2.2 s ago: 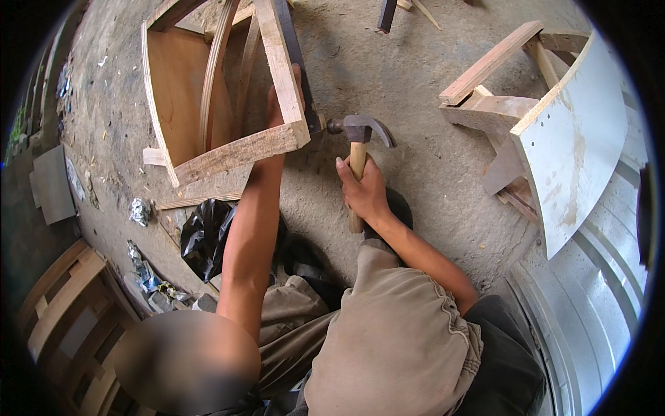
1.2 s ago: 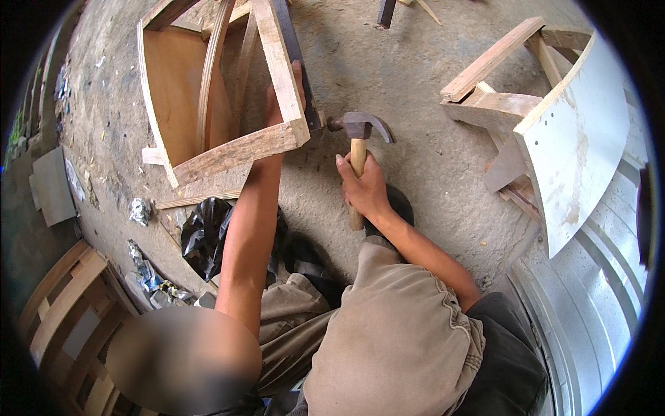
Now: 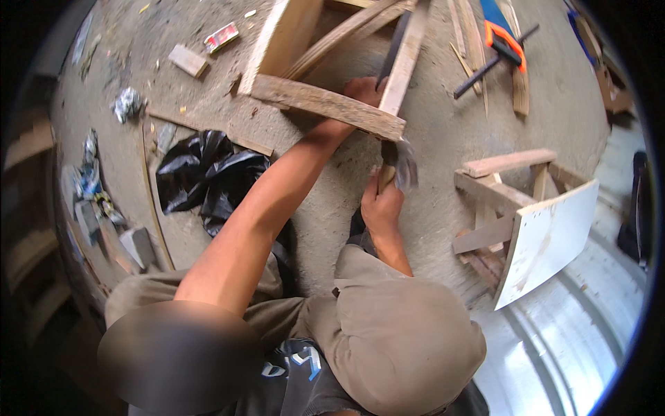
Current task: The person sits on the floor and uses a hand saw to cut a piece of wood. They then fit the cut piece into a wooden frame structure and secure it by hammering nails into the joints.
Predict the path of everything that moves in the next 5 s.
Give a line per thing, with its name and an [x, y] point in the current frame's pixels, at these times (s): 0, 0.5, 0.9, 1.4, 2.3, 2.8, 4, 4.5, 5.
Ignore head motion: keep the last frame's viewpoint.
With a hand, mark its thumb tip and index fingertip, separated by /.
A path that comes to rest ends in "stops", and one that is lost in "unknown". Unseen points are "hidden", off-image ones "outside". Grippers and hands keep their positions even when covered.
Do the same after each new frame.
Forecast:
claw hammer with wooden handle: [390, 175] [416, 180] [397, 174] [412, 156] [426, 145] [420, 151] [383, 182] [378, 178] [377, 183]
dark flat wooden strip: [389, 64] [402, 72] [401, 74] [403, 73] [398, 73] [398, 74] [394, 69] stops
left hand: [391, 84]/[381, 97] [404, 83]/[392, 96] [403, 83]/[392, 98] [404, 83]/[398, 98] [401, 82]/[389, 96] [400, 81]/[389, 95] [397, 81]/[388, 96] [399, 82]/[384, 99] [398, 82]/[384, 99]
right hand: [377, 172]/[383, 168] [390, 174]/[395, 172] [384, 169]/[387, 175] [402, 154]/[401, 159] [419, 140]/[424, 150] [414, 145]/[415, 154] [372, 189]/[379, 185] [368, 187]/[376, 177] [369, 186]/[376, 176]

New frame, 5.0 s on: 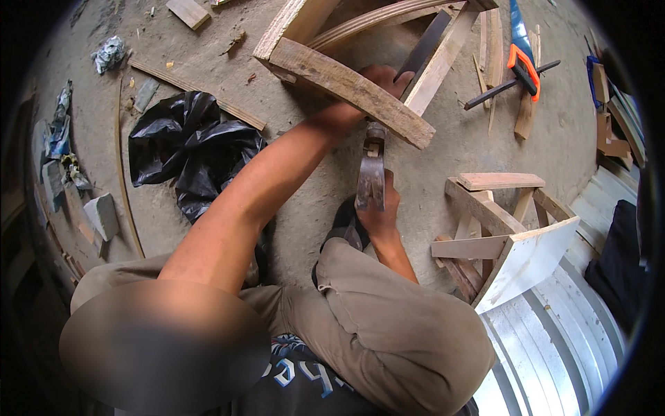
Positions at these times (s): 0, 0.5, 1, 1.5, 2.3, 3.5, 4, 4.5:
claw hammer with wooden handle: [372, 178] [365, 172] [389, 187] [426, 151] [434, 149] [343, 214] stops
dark flat wooden strip: [410, 67] [410, 68] [411, 67] [411, 66] [413, 66] [366, 141] [395, 132] [377, 114]
left hand: [413, 79]/[392, 92] [413, 77]/[392, 92] [415, 79]/[393, 93] [416, 75]/[400, 83] [416, 76]/[397, 84] [391, 114]/[384, 135] [385, 137]/[383, 155] [383, 124]/[373, 140]
right hand: [363, 180]/[372, 171] [361, 176]/[369, 166] [377, 188]/[382, 179] [428, 138]/[418, 147] [422, 138]/[419, 146] [339, 227]/[338, 228] [341, 234]/[348, 235] [337, 235]/[331, 225]

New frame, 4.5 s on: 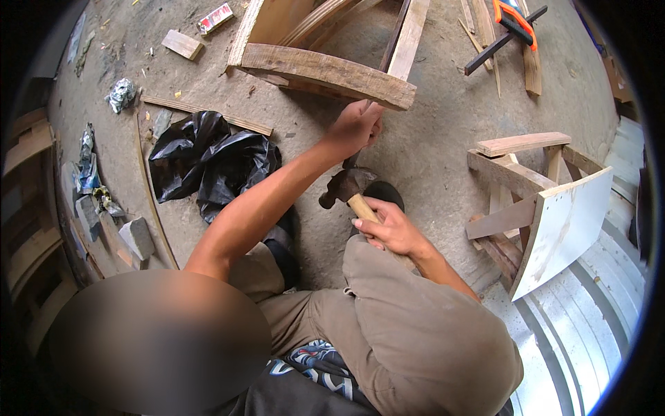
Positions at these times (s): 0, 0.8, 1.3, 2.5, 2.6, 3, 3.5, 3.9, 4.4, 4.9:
claw hammer with wooden handle: [359, 206] [375, 229] [399, 194] [375, 220] [375, 220] [379, 236] [372, 241] [376, 227] [445, 213] [409, 174]
dark flat wooden strip: [372, 96] [391, 117] [356, 114] [368, 142] [368, 141] [357, 156] [362, 165] [383, 147] [427, 143] [258, 134]
left hand: [381, 104]/[375, 123] [392, 124]/[382, 153] [361, 114]/[364, 144] [397, 123]/[387, 138] [396, 126]/[385, 139] [391, 116]/[380, 130] [399, 118]/[384, 133] [425, 116]/[404, 136] [430, 162]/[440, 169] [255, 112]/[296, 86]
right hand: [356, 224]/[351, 216] [372, 247]/[369, 235] [398, 210]/[409, 199] [378, 238]/[379, 211] [377, 239]/[379, 212] [385, 253]/[386, 229] [378, 261]/[379, 240] [372, 244]/[379, 229] [432, 222]/[438, 213] [385, 172]/[402, 169]

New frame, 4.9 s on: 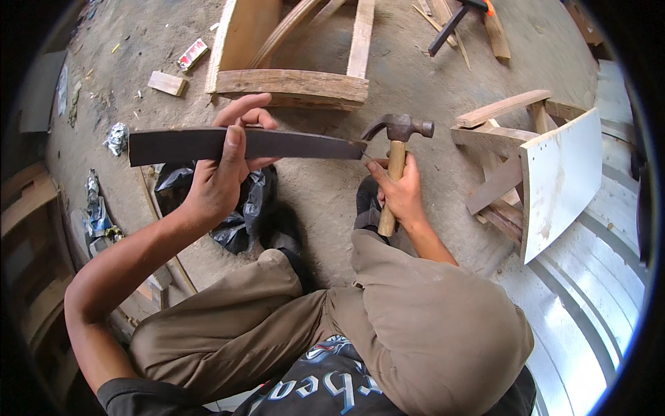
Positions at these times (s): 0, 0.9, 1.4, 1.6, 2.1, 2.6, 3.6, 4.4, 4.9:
claw hammer with wooden handle: [396, 161] [395, 142] [408, 154] [389, 192] [360, 198] [364, 198] [387, 190] [416, 164] [410, 154]
dark flat wooden strip: [244, 145] [314, 187] [287, 186] [282, 182] [288, 182] [290, 179] [312, 195] [317, 172] [319, 171]
left hand: [237, 125]/[270, 99] [301, 208]/[305, 184] [296, 173]/[307, 190] [289, 164]/[303, 181] [297, 173]/[305, 188] [298, 170]/[307, 182] [284, 206]/[275, 231] [286, 190]/[287, 224] [282, 189]/[281, 226]
right hand: [372, 163]/[389, 158] [375, 152]/[384, 142] [414, 179]/[408, 159] [402, 218]/[398, 199] [388, 217]/[375, 199] [393, 219]/[380, 200] [400, 220]/[393, 217] [410, 198]/[413, 189] [386, 149]/[391, 138]

